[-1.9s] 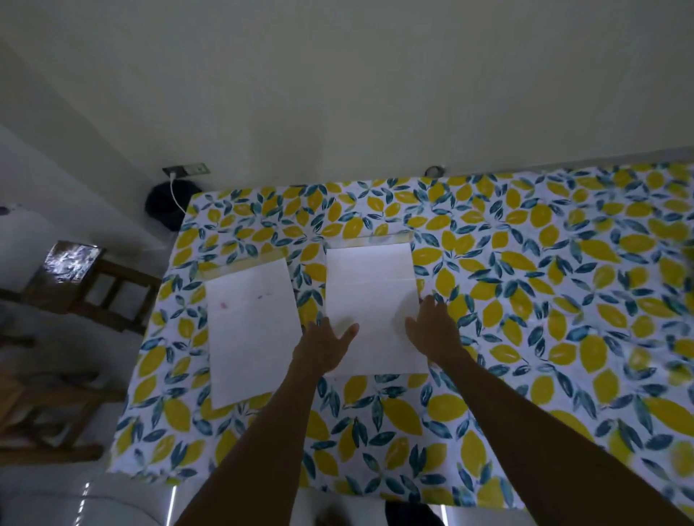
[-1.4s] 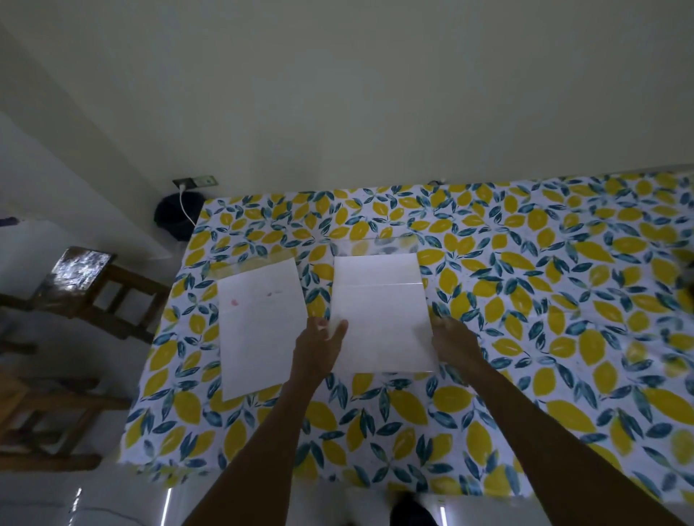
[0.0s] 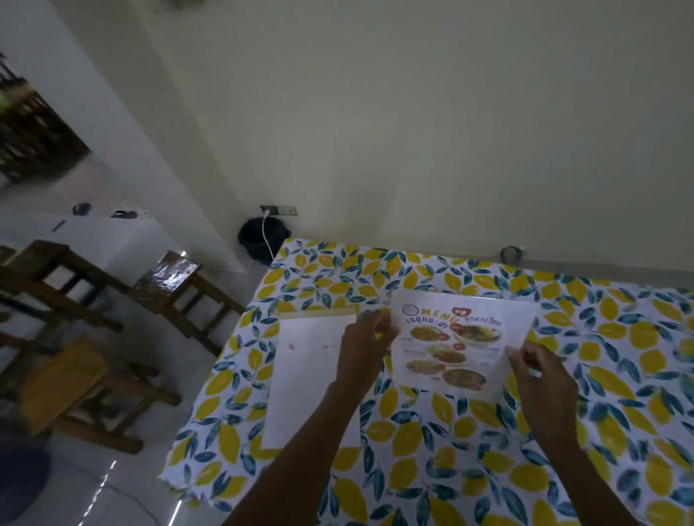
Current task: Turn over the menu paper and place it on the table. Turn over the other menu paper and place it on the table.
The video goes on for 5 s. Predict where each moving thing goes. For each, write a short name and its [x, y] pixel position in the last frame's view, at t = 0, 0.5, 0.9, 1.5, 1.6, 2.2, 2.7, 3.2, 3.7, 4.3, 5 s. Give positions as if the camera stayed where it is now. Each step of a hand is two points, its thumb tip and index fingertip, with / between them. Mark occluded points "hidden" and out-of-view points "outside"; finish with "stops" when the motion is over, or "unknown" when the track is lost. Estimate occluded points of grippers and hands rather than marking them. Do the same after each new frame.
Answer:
Chinese food menu with red lanterns: [310, 377] [310, 377] [310, 377] [310, 377] [310, 377] [293, 399] [283, 408] [296, 332] [302, 319] [309, 320] [311, 318]
left hand: [397, 329]/[391, 325] [398, 333]/[392, 329] [385, 337]/[381, 332] [258, 400]/[254, 388] [258, 405]/[255, 400] [219, 399]/[229, 406] [205, 417]/[214, 409] [244, 326]/[240, 336] [258, 305]/[261, 311] [261, 315]/[267, 309] [278, 326]/[270, 301]
right hand: [511, 352]/[514, 358] [505, 354]/[509, 362] [484, 381]/[509, 378] [335, 416]/[358, 417] [333, 418]/[361, 419] [337, 446]/[336, 427] [334, 451]/[329, 434] [327, 336]/[339, 353] [345, 320]/[346, 330] [353, 328]/[357, 331] [349, 341]/[367, 317]

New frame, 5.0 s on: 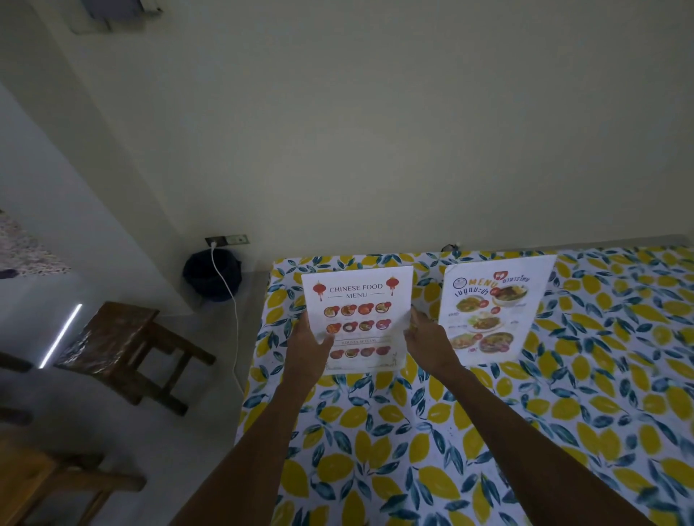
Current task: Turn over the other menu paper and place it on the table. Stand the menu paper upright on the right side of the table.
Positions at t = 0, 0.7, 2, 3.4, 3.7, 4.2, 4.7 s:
Thai food menu in clear stand: [491, 310] [491, 310] [562, 271] outside stops
left hand: [332, 333]/[313, 312] [446, 369]/[419, 348] [519, 288]/[510, 282] outside/[680, 235] outside/[676, 238] outside/[677, 239] [657, 296]/[613, 274]
right hand: [409, 329]/[415, 306] [534, 366]/[528, 345] [609, 289]/[617, 292] outside outside outside [681, 292]/[670, 265]

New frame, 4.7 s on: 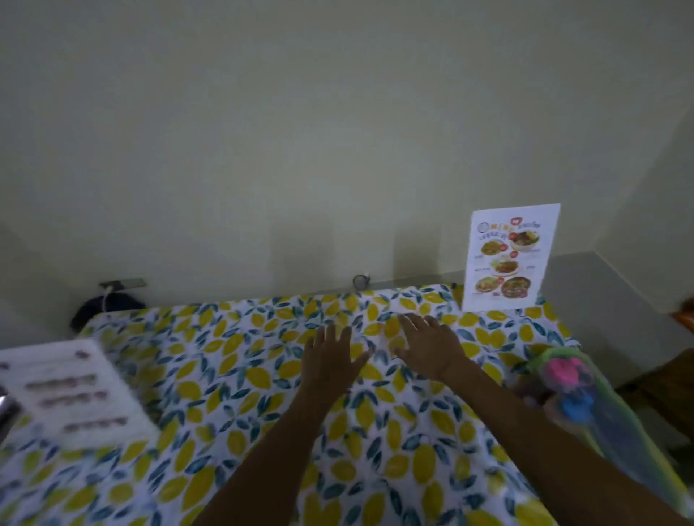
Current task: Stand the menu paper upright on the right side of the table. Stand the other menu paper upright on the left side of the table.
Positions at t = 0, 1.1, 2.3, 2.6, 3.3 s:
Chinese food menu with red lanterns: [74, 395] [74, 395] [102, 290] stops
left hand: [369, 351]/[347, 326] [40, 460]/[21, 450] [70, 304]/[75, 301] [68, 303]/[71, 303] [73, 308]/[73, 305]
right hand: [393, 346]/[402, 314] [107, 411]/[147, 363] [132, 307]/[149, 299] stops

